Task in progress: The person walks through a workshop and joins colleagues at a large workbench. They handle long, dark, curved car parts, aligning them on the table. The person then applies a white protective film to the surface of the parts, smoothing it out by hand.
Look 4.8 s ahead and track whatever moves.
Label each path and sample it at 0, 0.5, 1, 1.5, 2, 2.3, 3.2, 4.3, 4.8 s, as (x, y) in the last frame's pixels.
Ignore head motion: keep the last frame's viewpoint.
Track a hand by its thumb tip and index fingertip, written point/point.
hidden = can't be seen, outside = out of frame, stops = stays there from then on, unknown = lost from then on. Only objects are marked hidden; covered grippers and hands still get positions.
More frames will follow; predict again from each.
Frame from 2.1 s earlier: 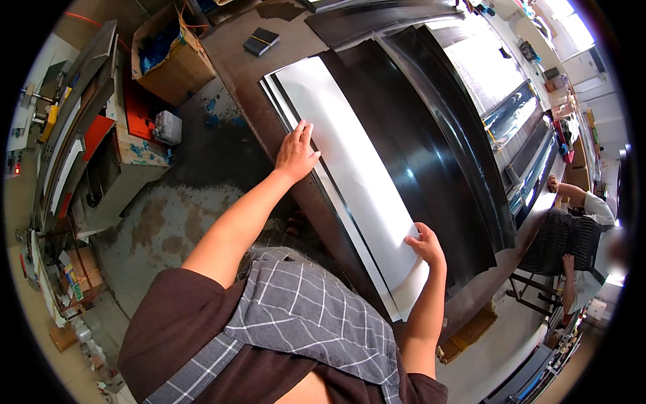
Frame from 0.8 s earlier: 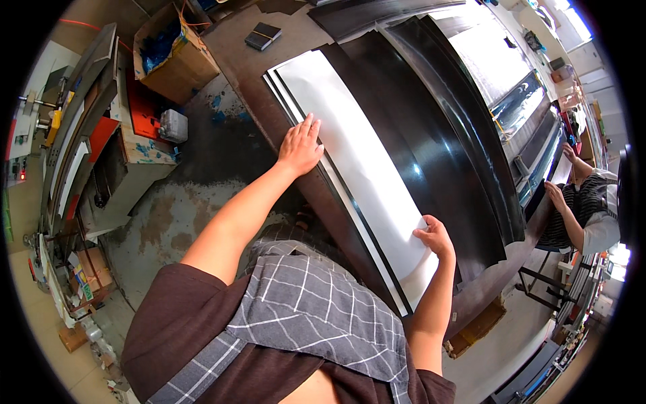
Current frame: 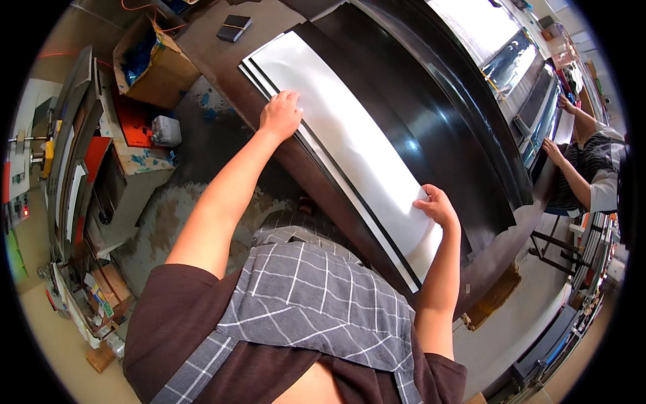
long white film sheet: (353, 147) (365, 167) (370, 176) (385, 193) (365, 171) (354, 159) (373, 184) hidden hidden
long glossy black sheet: (416, 116) (416, 116) (416, 116) (416, 116) (416, 116) (416, 116) (439, 142) (378, 177) (370, 153)
left hand: (300, 110)/(297, 96) (302, 111)/(294, 96) (355, 161)/(367, 143) (382, 216)/(402, 191) (329, 105)/(322, 74) (286, 58)/(271, 37) (355, 163)/(354, 140) (293, 122)/(279, 104) (354, 174)/(352, 146)
right hand: (415, 204)/(417, 194) (433, 239)/(441, 237) (432, 239)/(439, 236) (386, 214)/(415, 205) (422, 263)/(451, 264) (422, 267)/(450, 268) (497, 214)/(499, 212) (463, 235)/(468, 236) (503, 156)/(511, 149)

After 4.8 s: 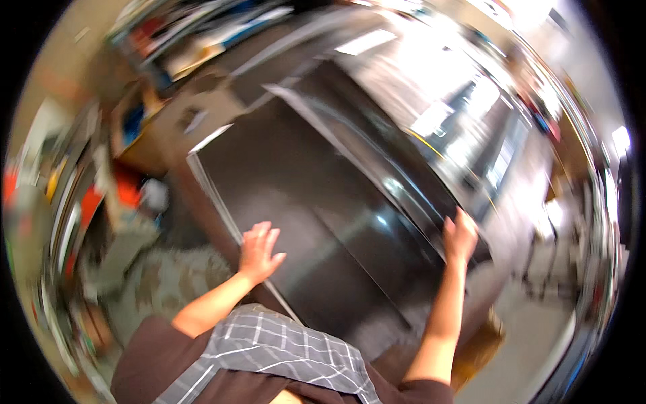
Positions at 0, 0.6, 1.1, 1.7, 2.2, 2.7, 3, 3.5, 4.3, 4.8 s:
long white film sheet: hidden (404, 132) (294, 246) (281, 230) (284, 226) (285, 224) (283, 224) (283, 225) (280, 226) (280, 229)
left hand: (282, 256)/(276, 231) (294, 253)/(284, 227) (245, 202)/(264, 198) (248, 207)/(248, 204) (249, 214)/(239, 190) (247, 213)/(237, 188) (247, 213)/(237, 187) (244, 209)/(238, 185) (237, 199)/(238, 183) (237, 199)/(238, 182)
right hand: (450, 220)/(460, 210) (460, 231)/(459, 218) (354, 346)/(357, 325) (341, 292)/(347, 290) (340, 286)/(345, 274) (339, 282)/(344, 269) (339, 279)/(343, 269) (339, 278)/(344, 269) (341, 275)/(347, 268) (342, 278)/(349, 271)

